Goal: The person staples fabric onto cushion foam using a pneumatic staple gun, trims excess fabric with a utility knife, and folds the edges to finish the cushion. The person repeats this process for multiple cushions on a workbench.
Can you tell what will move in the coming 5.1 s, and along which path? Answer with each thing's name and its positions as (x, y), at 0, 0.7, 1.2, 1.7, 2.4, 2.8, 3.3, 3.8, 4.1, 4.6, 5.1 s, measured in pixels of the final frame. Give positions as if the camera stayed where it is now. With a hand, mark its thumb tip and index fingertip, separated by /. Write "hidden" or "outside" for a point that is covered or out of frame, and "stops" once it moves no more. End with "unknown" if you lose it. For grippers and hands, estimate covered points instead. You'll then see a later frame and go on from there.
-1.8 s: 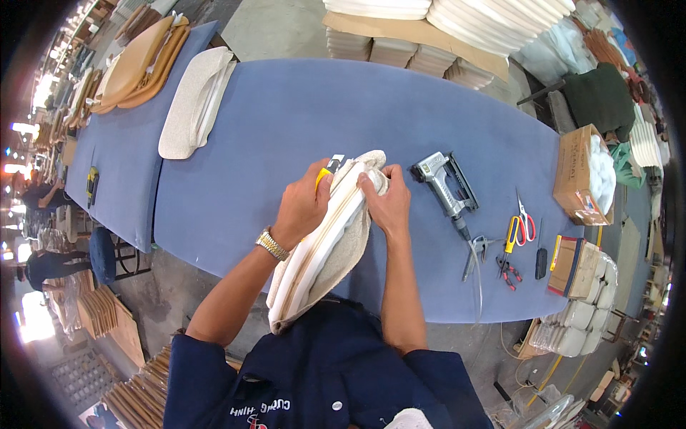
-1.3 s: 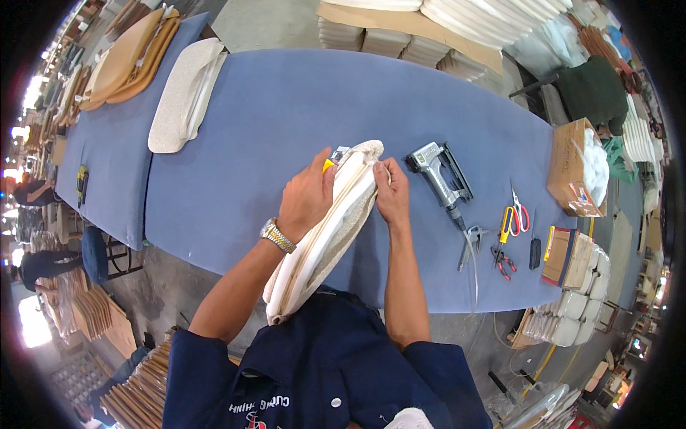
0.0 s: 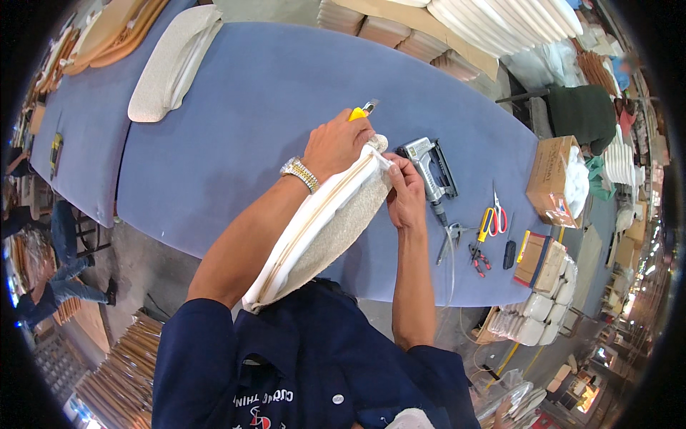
foam cushion with beige fabric cover: (319, 227) (327, 232) (323, 226) (321, 221) (349, 248) (366, 266) (366, 266) (366, 266) (349, 237) (283, 188) (294, 199)
yellow utility knife: (358, 115) (356, 145) (360, 141) (361, 141) (347, 175) (274, 227) (392, 242) (380, 259) (403, 236) (414, 247) (414, 247)
left hand: (372, 134)/(366, 134) (367, 167)/(370, 145) (364, 158)/(367, 145) (364, 159)/(366, 141) (334, 183)/(352, 162) (266, 198)/(275, 167) (376, 208)/(399, 182) (379, 260)/(388, 228) (340, 258)/(365, 230) (276, 165)/(276, 118) (286, 169)/(289, 133)
right hand: (390, 165)/(388, 164) (497, 121)/(491, 113) (374, 163)/(378, 170) (373, 158)/(364, 166) (421, 218)/(409, 220) (382, 298)/(374, 300) (408, 298)/(400, 298) (353, 258)/(363, 237) (382, 238)/(400, 230) (360, 285)/(362, 279) (331, 345)/(332, 346)

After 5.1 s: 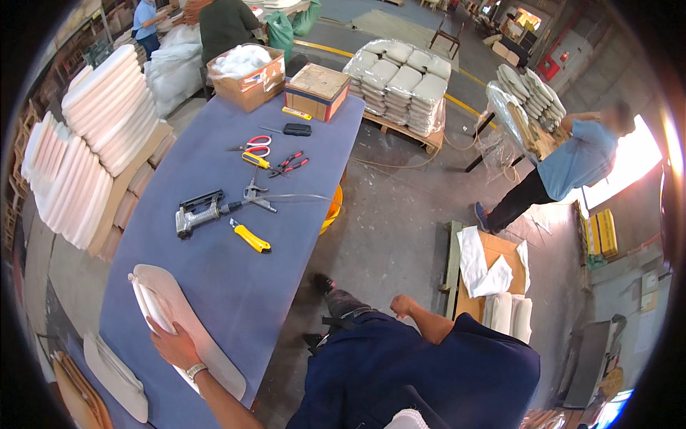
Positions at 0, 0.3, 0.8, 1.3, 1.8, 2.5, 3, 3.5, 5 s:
foam cushion with beige fabric cover: (182, 327) (181, 324) (180, 328) (185, 325) (181, 334) (182, 326) (179, 321) (167, 320) (186, 356)
yellow plastic bucket: (332, 209) (332, 209) (332, 209) (332, 209) (344, 179) (357, 184) (357, 184) (359, 208) hidden
left hand: (170, 326)/(144, 317) (170, 325)/(144, 314) (168, 325)/(143, 312) (176, 325)/(151, 309) (172, 330)/(146, 314) (174, 331)/(147, 317) (181, 332)/(151, 323) (171, 325)/(140, 316) (193, 319)/(173, 306)
right hand: (389, 314)/(392, 313) (368, 273)/(368, 274) (386, 245)/(384, 249) (400, 259)/(400, 264) (397, 239)/(396, 244) (398, 247)/(397, 253) (324, 256)/(324, 259) (315, 261)/(316, 263) (212, 239)/(201, 234)

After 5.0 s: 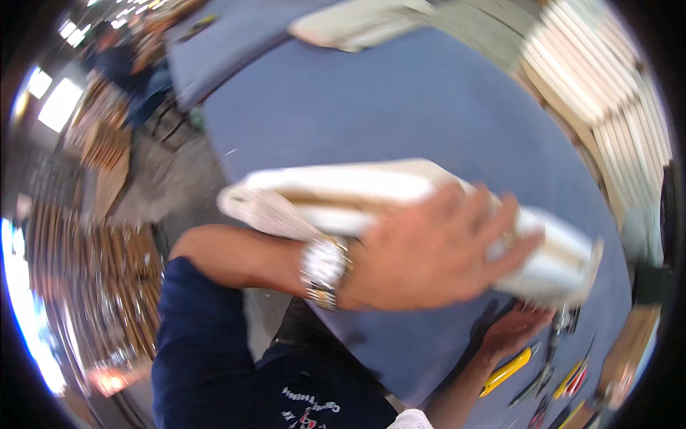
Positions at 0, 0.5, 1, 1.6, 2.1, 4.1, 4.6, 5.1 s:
foam cushion with beige fabric cover: (413, 220) (401, 271) (417, 254) (425, 261) (420, 270) (382, 239) (423, 237) (441, 239)
left hand: (472, 258)/(524, 231) (414, 350)/(434, 345) (265, 313)/(263, 310) (286, 361)/(287, 355) (280, 362)/(281, 354) (343, 256)/(307, 193) (323, 252)/(298, 191) (307, 272)/(288, 204)
right hand: (544, 319)/(551, 289) (563, 280)/(543, 277) (557, 284)/(547, 255) (563, 295)/(554, 268) (554, 300)/(552, 269) unknown

